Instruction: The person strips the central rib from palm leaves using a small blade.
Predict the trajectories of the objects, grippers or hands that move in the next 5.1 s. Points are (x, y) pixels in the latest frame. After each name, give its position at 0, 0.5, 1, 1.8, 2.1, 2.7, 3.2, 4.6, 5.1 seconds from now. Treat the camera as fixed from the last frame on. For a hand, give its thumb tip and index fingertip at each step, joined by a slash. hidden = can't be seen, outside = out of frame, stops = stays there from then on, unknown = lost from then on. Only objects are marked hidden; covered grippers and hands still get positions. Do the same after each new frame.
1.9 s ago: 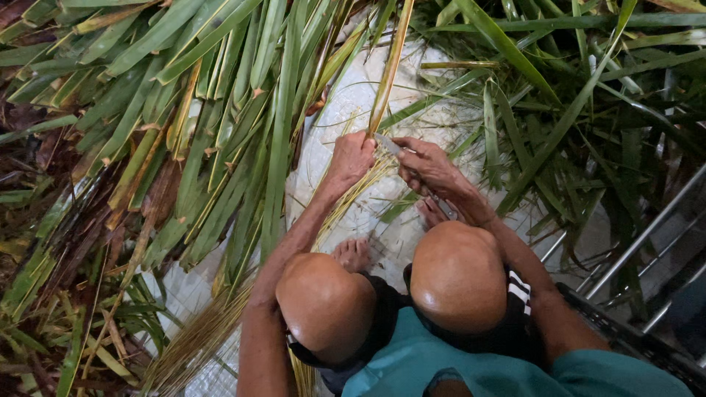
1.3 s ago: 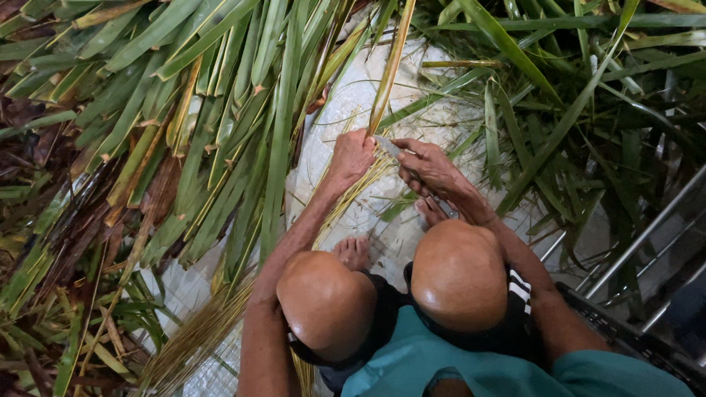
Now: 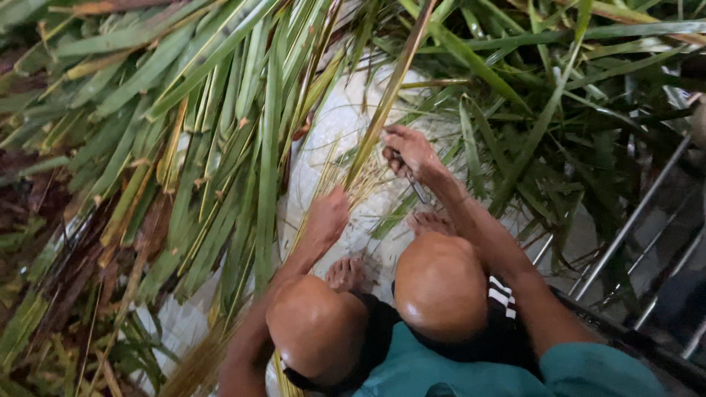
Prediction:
small knife: (404, 168) (487, 58) (426, 95) (394, 136) (392, 149) (390, 175) (388, 170) (366, 199) (370, 196)
yellow palm leaf rib: (388, 97) (349, 155) (338, 119) (326, 108) (195, 101) (338, 73) (364, 75) (375, 95) (388, 94)
orange-brown palm leaf strip: hidden (462, 53) (424, 84) (390, 83) (437, 40) (501, 82) stops
left hand: (347, 200)/(345, 202) (200, 271)/(194, 267) (298, 161)/(298, 144) (329, 111)/(335, 121) (243, 121)/(233, 117) (365, 153)/(359, 144) (371, 176)/(368, 174) (341, 191)/(340, 192) (340, 202)/(340, 205)
right hand: (382, 136)/(381, 129) (500, 36)/(484, 36) (417, 105)/(423, 120) (377, 132)/(381, 144) (488, 85)/(497, 49) (371, 187)/(373, 177) (365, 172)/(361, 158) (356, 197)/(345, 182) (355, 190)/(349, 176)

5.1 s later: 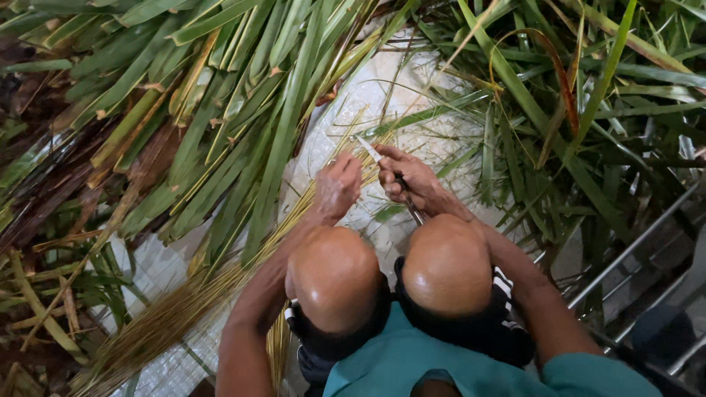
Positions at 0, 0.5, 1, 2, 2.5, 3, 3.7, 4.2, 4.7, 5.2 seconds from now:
small knife: (393, 174) (428, 153) (399, 172) (544, 61) (483, 89) (388, 139) (410, 123) (387, 154) (394, 163) (404, 148)
yellow palm leaf rib: (439, 75) (425, 92) (417, 73) (251, 59) (115, 48) (216, 137) (434, 53) (409, 57) (429, 73) (436, 49)
left hand: (363, 173)/(362, 176) (298, 225)/(297, 222) (374, 153)/(376, 147) (179, 252)/(182, 247) (167, 101)/(177, 111) (293, 126)/(295, 129) (362, 153)/(364, 153) (370, 142)/(367, 139) (362, 161)/(360, 159) (364, 154)/(365, 151)
right hand: (380, 164)/(376, 150) (413, 122)/(412, 102) (382, 155)/(379, 137) (566, 49)/(563, 44) (488, 94)/(497, 107) (378, 125)/(371, 110) (402, 114)/(394, 96) (381, 149)/(366, 120) (387, 152)/(375, 127) (398, 140)/(391, 116)

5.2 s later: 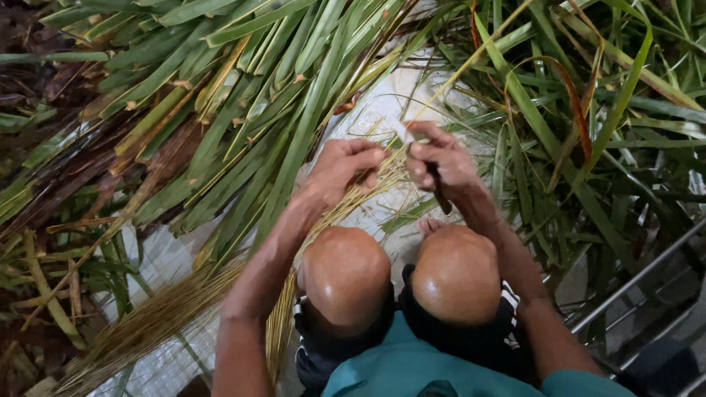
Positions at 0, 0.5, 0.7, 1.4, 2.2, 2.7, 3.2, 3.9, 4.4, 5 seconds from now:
small knife: (424, 160) (490, 105) (574, 95) (415, 161) (457, 158) (571, 100) (457, 152) (449, 153) (433, 150) (434, 160)
yellow palm leaf rib: (463, 68) (454, 100) (469, 96) (444, 74) (481, 76) (259, 214) (313, 142) (418, 3) (485, 36) (497, 47)
left hand: (385, 163)/(386, 160) (365, 177)/(367, 173) (371, 179)/(373, 179) (388, 155)/(391, 156) (385, 161)/(388, 157) (351, 168)/(352, 176) (402, 114)/(409, 110) (401, 97)/(409, 95) (405, 127)/(411, 123) (407, 137)/(413, 138)
right hand: (418, 152)/(414, 129) (487, 100)/(495, 79) (596, 63)/(600, 67) (413, 161)/(405, 136) (456, 152)/(454, 126) (544, 107)/(546, 86) (432, 141)/(440, 152) (450, 137)/(439, 130) (428, 141)/(419, 118) (428, 150)/(420, 128)

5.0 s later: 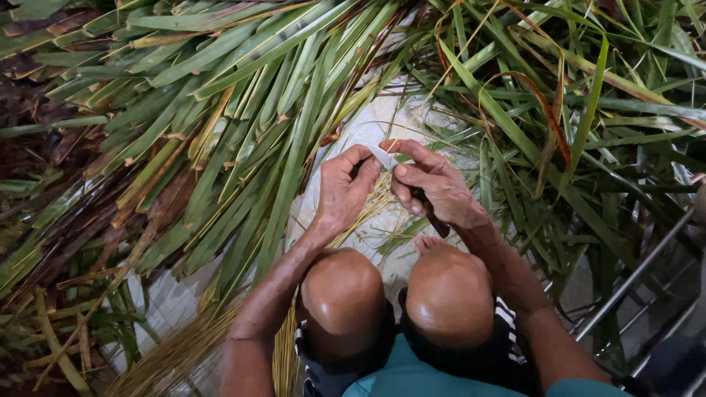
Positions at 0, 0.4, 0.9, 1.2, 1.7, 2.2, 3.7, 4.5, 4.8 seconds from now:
small knife: (406, 182) (442, 170) (417, 182) (400, 192) (442, 172) (430, 185) (431, 193) (438, 193) (457, 171)
yellow palm leaf rib: (447, 75) (472, 79) (459, 80) (452, 85) (471, 90) (474, 87) (476, 92) (482, 110) (470, 117)
left hand: (379, 164)/(384, 164) (372, 178)/(376, 176) (374, 179)/(375, 184) (376, 180)/(377, 181) (349, 204)/(351, 207) (378, 186)/(383, 179) (380, 189)/(381, 193) (366, 206)/(366, 209) (336, 225)/(337, 226)
right hand: (398, 174)/(389, 154) (436, 151)/(430, 128) (412, 174)/(402, 149) (396, 191)/(388, 171) (430, 163)/(426, 145) (420, 175)/(415, 155) (422, 182)/(412, 154) (430, 186)/(421, 164) (453, 167)/(448, 141)

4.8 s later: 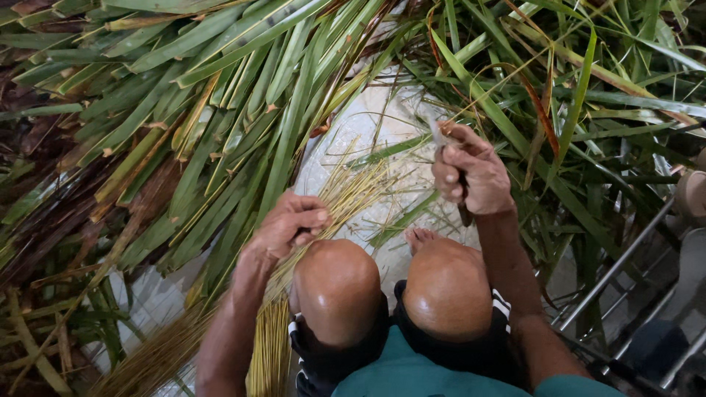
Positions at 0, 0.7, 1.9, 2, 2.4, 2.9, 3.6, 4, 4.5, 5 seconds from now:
small knife: (450, 163) (418, 187) (438, 163) (436, 163) (405, 186) (405, 199) (440, 171) (455, 150) (492, 123) (459, 135)
yellow palm leaf rib: (463, 108) (480, 86) (467, 85) (465, 83) (462, 86) (473, 105) (425, 138) (370, 179) (282, 226) (161, 260)
left hand: (327, 218)/(328, 220) (383, 178)/(387, 177) (342, 208)/(346, 209) (349, 201)/(354, 202) (379, 173)/(382, 170) (370, 200)/(372, 197) (322, 240)/(324, 238) (267, 267)/(271, 264) (204, 285)/(207, 281) (176, 238)/(179, 239)
right hand: (447, 159)/(442, 133) (417, 178)/(413, 157) (434, 151)/(433, 130) (431, 151)/(430, 128) (399, 184)/(392, 160) (402, 197)/(394, 183) (439, 159)/(432, 136) (457, 139)/(454, 117) (494, 117)/(492, 94) (508, 157)/(512, 157)

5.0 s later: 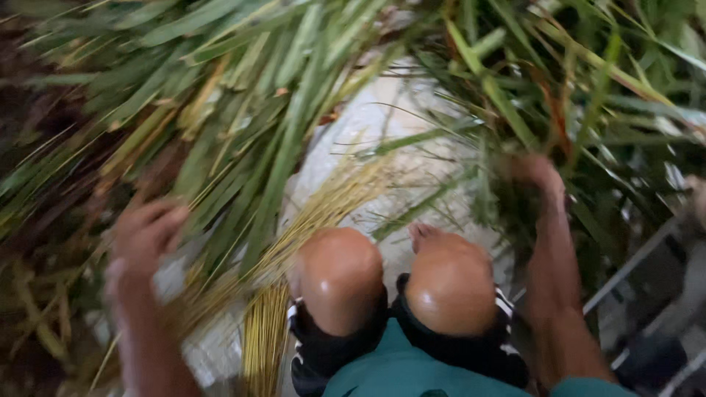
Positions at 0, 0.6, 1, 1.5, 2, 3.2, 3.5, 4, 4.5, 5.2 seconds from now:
small knife: (476, 130) (435, 142) (485, 106) (399, 176) (438, 170) (554, 151) (517, 147) (488, 145) (462, 171) (448, 171)
yellow palm leaf rib: (165, 237) (383, 142) (405, 128) (455, 74) (460, 78) (124, 274) (162, 252) (251, 263) hidden hidden
left hand: (182, 216)/(185, 218) (357, 149)/(349, 159) (347, 180)/(343, 185) (370, 165)/(370, 164) (353, 184)/(352, 182) (116, 274)/(104, 264) (179, 253)/(185, 253) (289, 236)/(289, 239) (250, 142)/(253, 137) (284, 173)/(278, 168)
right hand: (522, 156)/(526, 157) (414, 150)/(410, 137) (457, 100)/(457, 107) (390, 166)/(381, 150) (428, 143)/(424, 119) (562, 119)/(563, 125) (525, 112)/(524, 122) (489, 131)/(483, 138) (462, 156)/(456, 155) (445, 171)/(438, 170)

